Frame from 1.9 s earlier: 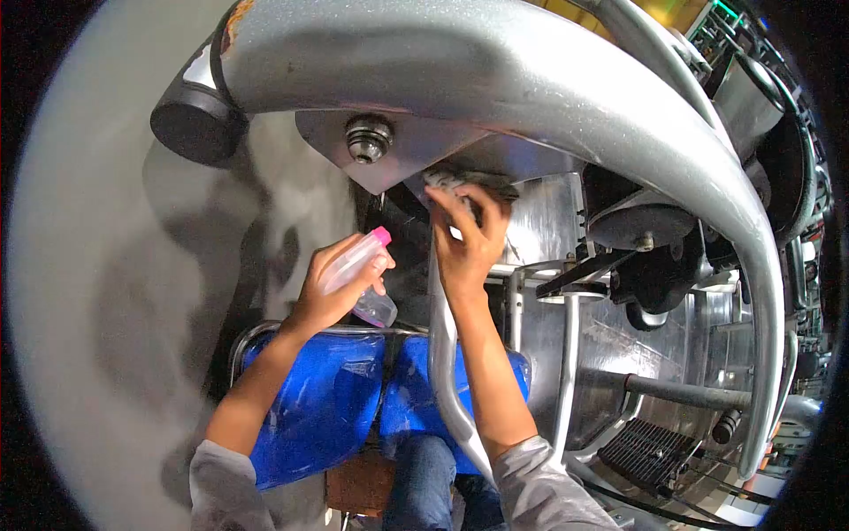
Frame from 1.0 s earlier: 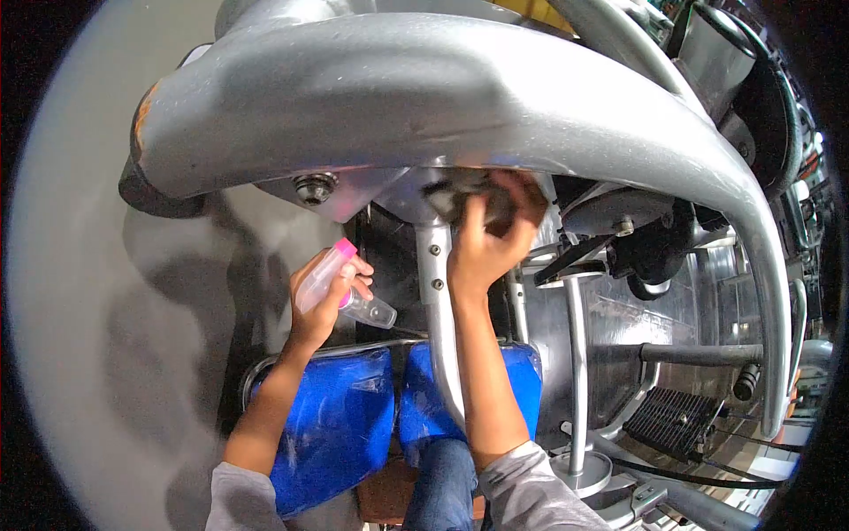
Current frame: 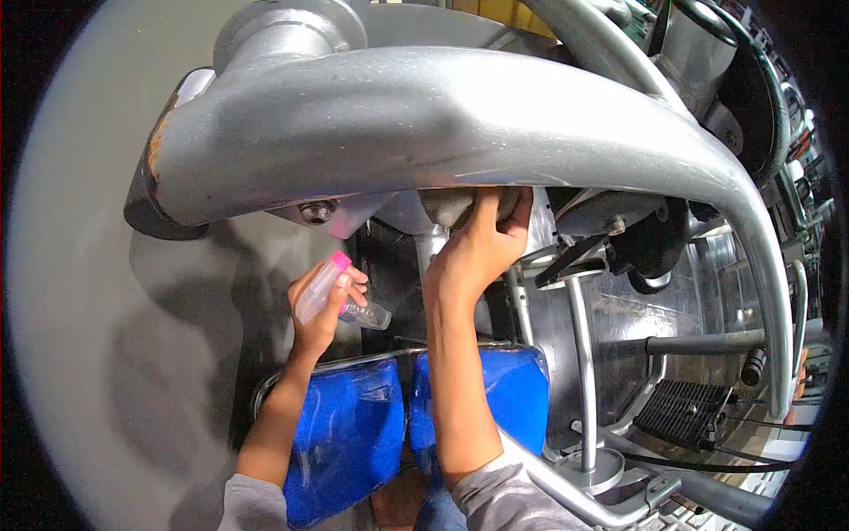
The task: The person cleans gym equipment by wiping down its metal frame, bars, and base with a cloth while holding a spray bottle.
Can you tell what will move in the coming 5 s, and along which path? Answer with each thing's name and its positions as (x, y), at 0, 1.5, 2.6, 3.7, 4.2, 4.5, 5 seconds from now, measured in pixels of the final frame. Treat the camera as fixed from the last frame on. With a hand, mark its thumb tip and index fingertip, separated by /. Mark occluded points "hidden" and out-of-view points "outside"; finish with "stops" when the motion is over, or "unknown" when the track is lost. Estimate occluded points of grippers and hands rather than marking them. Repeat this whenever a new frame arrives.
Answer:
clear spray bottle with pink nozzle: (338, 295) (302, 292) (297, 289) (301, 288) (293, 286) (298, 291) (315, 305)
gray cleaning cloth: (462, 207) (423, 226) (333, 247) (308, 268) (362, 246) (385, 235) (451, 292)
left hand: (345, 271)/(355, 272) (306, 268)/(322, 268) (299, 263)/(313, 265) (307, 262)/(313, 263) (297, 261)/(312, 267) (302, 264)/(317, 269) (328, 283)/(336, 285)
right hand: (489, 167)/(513, 159) (424, 216)/(438, 184) (336, 255)/(328, 226) (323, 275)/(289, 241) (377, 253)/(350, 227) (405, 208)/(389, 175) (470, 274)/(474, 250)

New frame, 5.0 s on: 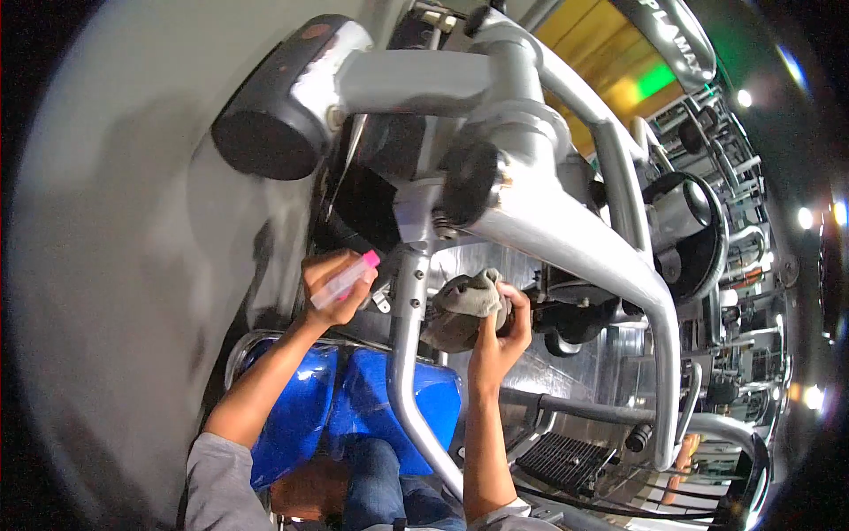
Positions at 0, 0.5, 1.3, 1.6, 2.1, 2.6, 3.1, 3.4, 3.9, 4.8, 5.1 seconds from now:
clear spray bottle with pink nozzle: (345, 281) (430, 349) (632, 348) (644, 326) (620, 317) (619, 314) (615, 311) (619, 308) (581, 362) (502, 363) (519, 365)
gray cleaning cloth: (466, 308) (523, 382) (595, 331) (592, 316) (507, 322) (546, 316) (607, 322) (575, 320) (544, 352) (542, 304) (506, 316)
left hand: (369, 268)/(369, 271) (459, 340)/(450, 336) (647, 335)/(642, 318) (674, 308)/(640, 293) (647, 300)/(620, 292) (642, 294)/(619, 290) (637, 294)/(615, 286) (641, 298)/(613, 289) (594, 354)/(579, 347) (518, 353)/(508, 354) (537, 349)/(523, 352)
right hand: (484, 300)/(493, 285) (562, 375)/(550, 351) (582, 334)/(614, 312) (588, 320)/(613, 302) (516, 313)/(529, 298) (526, 319)/(553, 301) (599, 317)/(622, 309) (563, 317)/(587, 309) (541, 349)/(550, 340) (538, 307)/(550, 291) (504, 313)/(508, 301)

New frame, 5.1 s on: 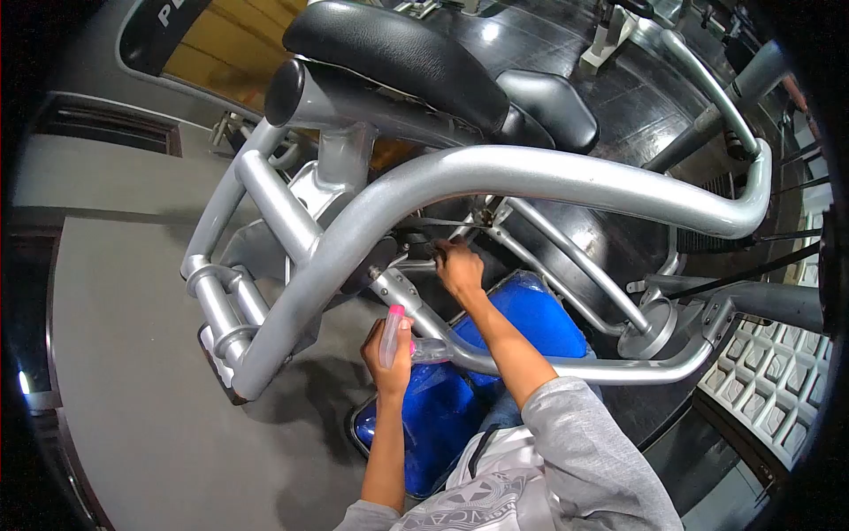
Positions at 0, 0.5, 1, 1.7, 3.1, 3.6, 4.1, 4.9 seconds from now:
clear spray bottle with pink nozzle: (403, 341) (401, 348) (400, 349) (395, 352) (431, 293) (433, 271) (435, 271) (463, 274)
gray cleaning cloth: (444, 248) (434, 244) (421, 271) (447, 256) (447, 241) (453, 237) (446, 233) (474, 233)
left hand: (405, 317)/(410, 321) (402, 325)/(408, 329) (401, 326)/(407, 331) (397, 331)/(403, 333) (431, 277)/(435, 273) (427, 260)/(433, 255) (428, 258)/(431, 251) (453, 240)/(456, 240)
right hand: (439, 252)/(434, 238) (431, 253)/(426, 234) (424, 240)/(414, 244) (454, 240)/(445, 241) (444, 237)/(431, 226) (445, 234)/(440, 224) (437, 228)/(429, 220) (469, 230)/(462, 223)

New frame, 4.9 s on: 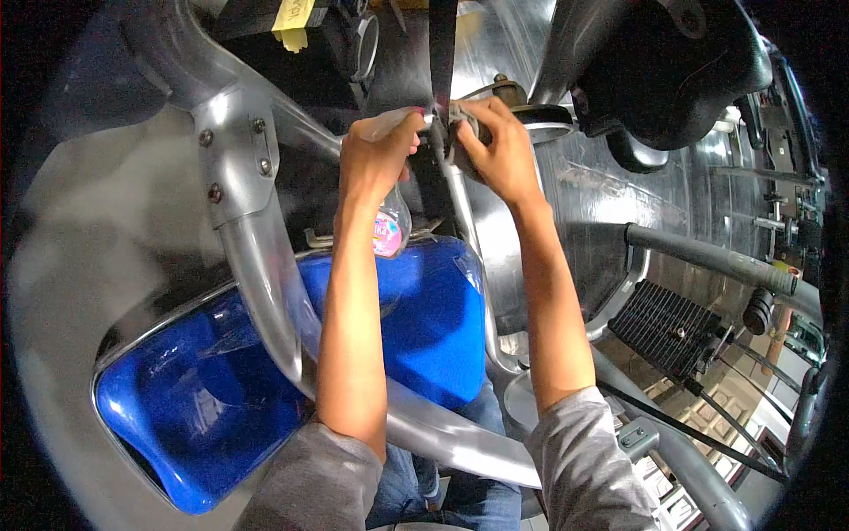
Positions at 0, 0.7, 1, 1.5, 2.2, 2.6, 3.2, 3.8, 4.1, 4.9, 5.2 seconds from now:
clear spray bottle with pink nozzle: (389, 192) (392, 199) (385, 190) (359, 156) (347, 145) (334, 145) (285, 181) (292, 188) (309, 178) (457, 172) (461, 161)
gray cleaning cloth: (464, 135) (447, 142) (454, 138) (434, 174) (451, 132) (461, 88) (502, 43) (559, 8) (541, 42) (515, 227) (516, 235)
left hand: (419, 115)/(419, 123) (428, 126)/(424, 140) (417, 117)/(413, 130) (373, 88)/(376, 100) (352, 89)/(373, 95) (340, 89)/(364, 88) (268, 139)/(304, 132) (291, 148)/(328, 143) (326, 136)/(359, 126) (500, 148)/(479, 144) (504, 142)/(481, 142)
right hand: (461, 121)/(457, 102) (461, 136)/(454, 116) (465, 140)/(462, 121) (456, 161)/(445, 157) (477, 120)/(464, 110) (499, 70)/(474, 50) (564, 23)/outside outside (576, 37)/(511, 5) (516, 223)/(519, 211) (513, 238)/(522, 229)

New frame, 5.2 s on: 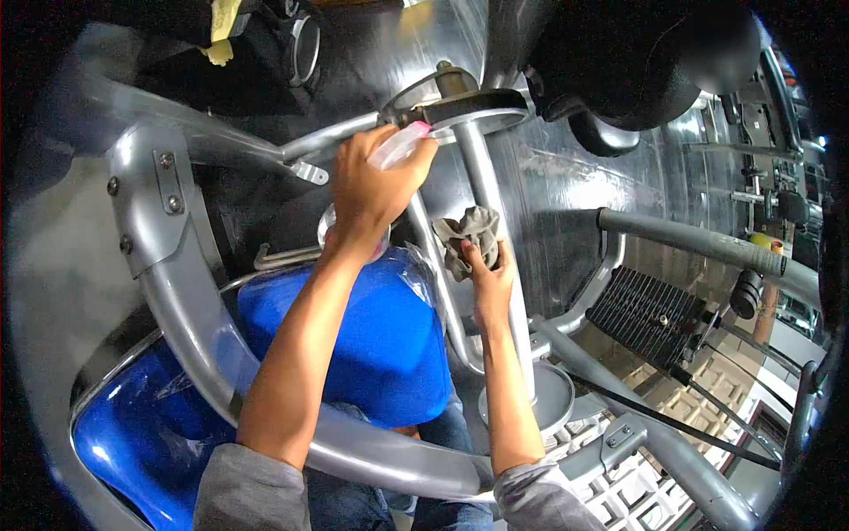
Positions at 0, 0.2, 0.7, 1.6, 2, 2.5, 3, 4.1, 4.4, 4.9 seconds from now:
gray cleaning cloth: (467, 239) (482, 225) (421, 113) (448, 106) (496, 100) (525, 136) (425, 164) (432, 151) (455, 146) (435, 150)
left hand: (433, 138)/(408, 140) (426, 146)/(404, 140) (421, 145)/(405, 151) (422, 148)/(406, 161) (413, 158)/(399, 166) (413, 161)/(400, 165) (415, 154)/(398, 167) (417, 155)/(400, 169) stops
right hand: (463, 242)/(474, 231) (482, 224)/(494, 212) (439, 131)/(427, 108) (469, 122)/(458, 98) (496, 107)/(502, 88) (538, 124)/(527, 124) (446, 149)/(441, 149) (456, 124)/(445, 132) (469, 119)/(470, 126) (429, 136)/(445, 137)

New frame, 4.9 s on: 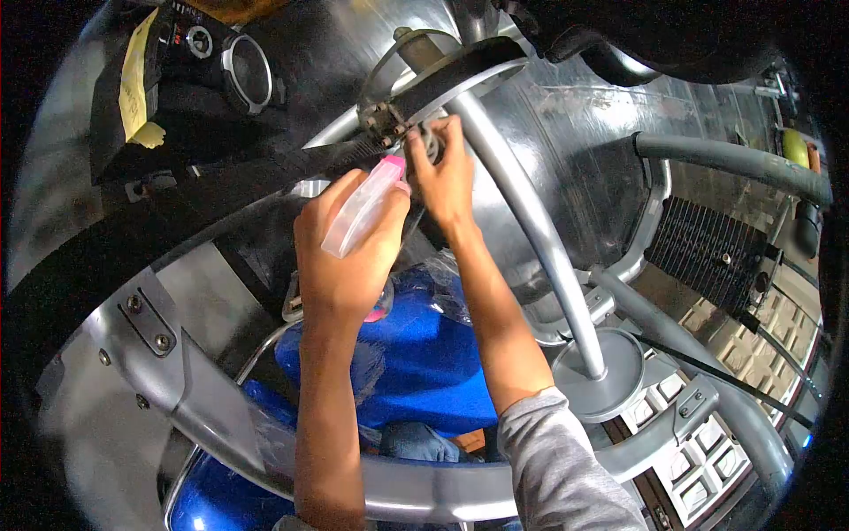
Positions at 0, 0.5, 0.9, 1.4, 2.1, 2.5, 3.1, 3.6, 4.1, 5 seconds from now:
clear spray bottle with pink nozzle: (362, 222) (363, 221) (364, 225) (375, 224) (398, 228) (404, 232) (395, 227) (401, 229) stops
gray cleaning cloth: (427, 143) (470, 114) (481, 103) (495, 107) (534, 132) (559, 194) (512, 146) (507, 130) (482, 101) (475, 165)
left hand: (401, 185)/(387, 207) (399, 183)/(386, 210) (390, 187)/(373, 206) (412, 192)/(393, 218) (439, 201)/(422, 212) (446, 212)/(429, 213) (437, 205)/(412, 197) (442, 215)/(413, 193) (434, 202)/(413, 201) (446, 203)/(433, 219)
right hand: (413, 130)/(434, 122) (490, 70)/(494, 79) (507, 66)/(490, 76) (511, 63)/(498, 71) (533, 116)/(534, 104) (555, 185)/(573, 165) (512, 154)/(523, 135) (500, 107)/(490, 119) (472, 103)/(487, 83) (485, 169)/(477, 159)

